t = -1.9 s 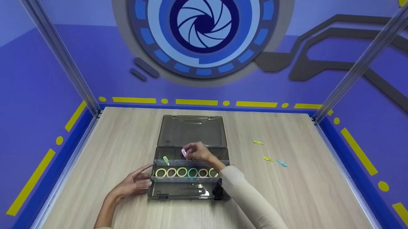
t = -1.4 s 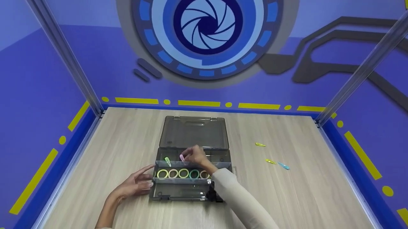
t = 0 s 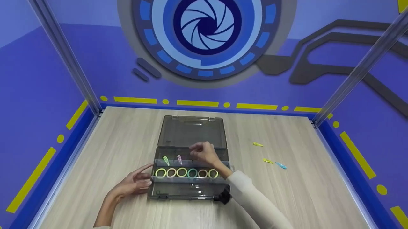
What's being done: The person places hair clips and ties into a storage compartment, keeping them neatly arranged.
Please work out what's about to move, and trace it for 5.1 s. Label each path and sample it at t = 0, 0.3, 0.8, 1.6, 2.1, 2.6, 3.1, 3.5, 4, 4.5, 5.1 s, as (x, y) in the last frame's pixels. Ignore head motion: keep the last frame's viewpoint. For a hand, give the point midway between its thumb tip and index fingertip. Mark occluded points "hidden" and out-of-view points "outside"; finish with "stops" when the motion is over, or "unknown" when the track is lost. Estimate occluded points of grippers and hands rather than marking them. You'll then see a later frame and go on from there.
yellow hair clip: (268, 161) (268, 161) (268, 161) (268, 161) (267, 161) (265, 161) (264, 161) (262, 159) (257, 156) (249, 156) (232, 151)
right hand: (194, 154) (206, 153) (241, 151) (269, 156) (270, 161) (268, 163) (268, 164) (265, 162) (261, 160) (252, 159) (237, 154)

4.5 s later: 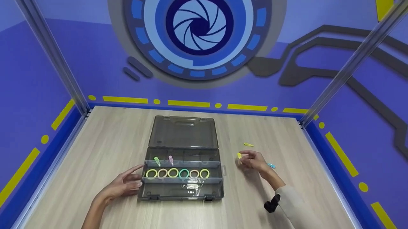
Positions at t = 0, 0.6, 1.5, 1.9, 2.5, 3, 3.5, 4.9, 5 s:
yellow hair clip: (240, 156) (224, 151) (205, 146) (194, 148) (185, 156) (184, 158) stops
right hand: (243, 158) (228, 154) (209, 148) (197, 150) (190, 159) (189, 159) (190, 160) (233, 147) (237, 147)

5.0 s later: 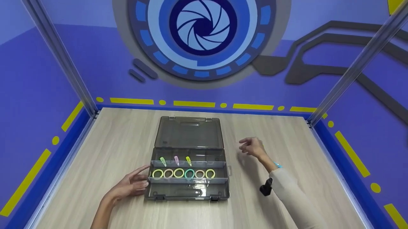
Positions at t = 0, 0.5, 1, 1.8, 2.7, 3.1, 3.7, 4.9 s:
yellow hair clip: (254, 144) (254, 144) (254, 144) (251, 146) (249, 150) (241, 148) (222, 151) (201, 155)
left hand: (151, 176) (152, 175) (152, 175) (151, 175) (151, 175) (152, 163) stops
right hand: (242, 147) (253, 148) (257, 146) (254, 149) (252, 152) (244, 151) (226, 153) (206, 157)

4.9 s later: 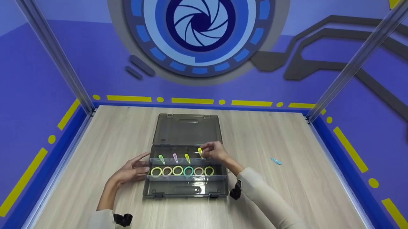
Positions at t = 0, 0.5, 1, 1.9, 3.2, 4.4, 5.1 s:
right hand: (204, 154) (205, 156) (205, 157) (212, 145) (275, 152) (271, 162) (272, 163)

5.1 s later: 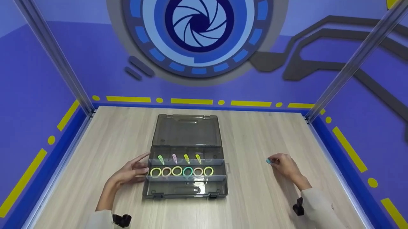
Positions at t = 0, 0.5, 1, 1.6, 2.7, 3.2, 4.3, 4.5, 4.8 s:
blue hair clip: (269, 162) (269, 163) (269, 163) (262, 160) (232, 150) (221, 147) (209, 154) (206, 158) (206, 157)
right hand: (271, 163) (272, 166) (271, 165) (264, 162) (236, 152) (225, 149) (213, 155) stops

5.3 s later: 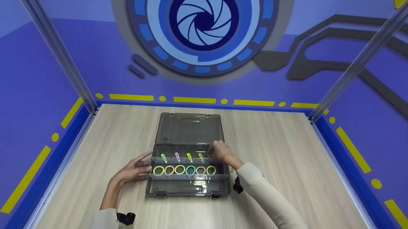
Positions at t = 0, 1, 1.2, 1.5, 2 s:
right hand: (213, 157) (216, 157) (216, 157) (216, 155) (227, 151)

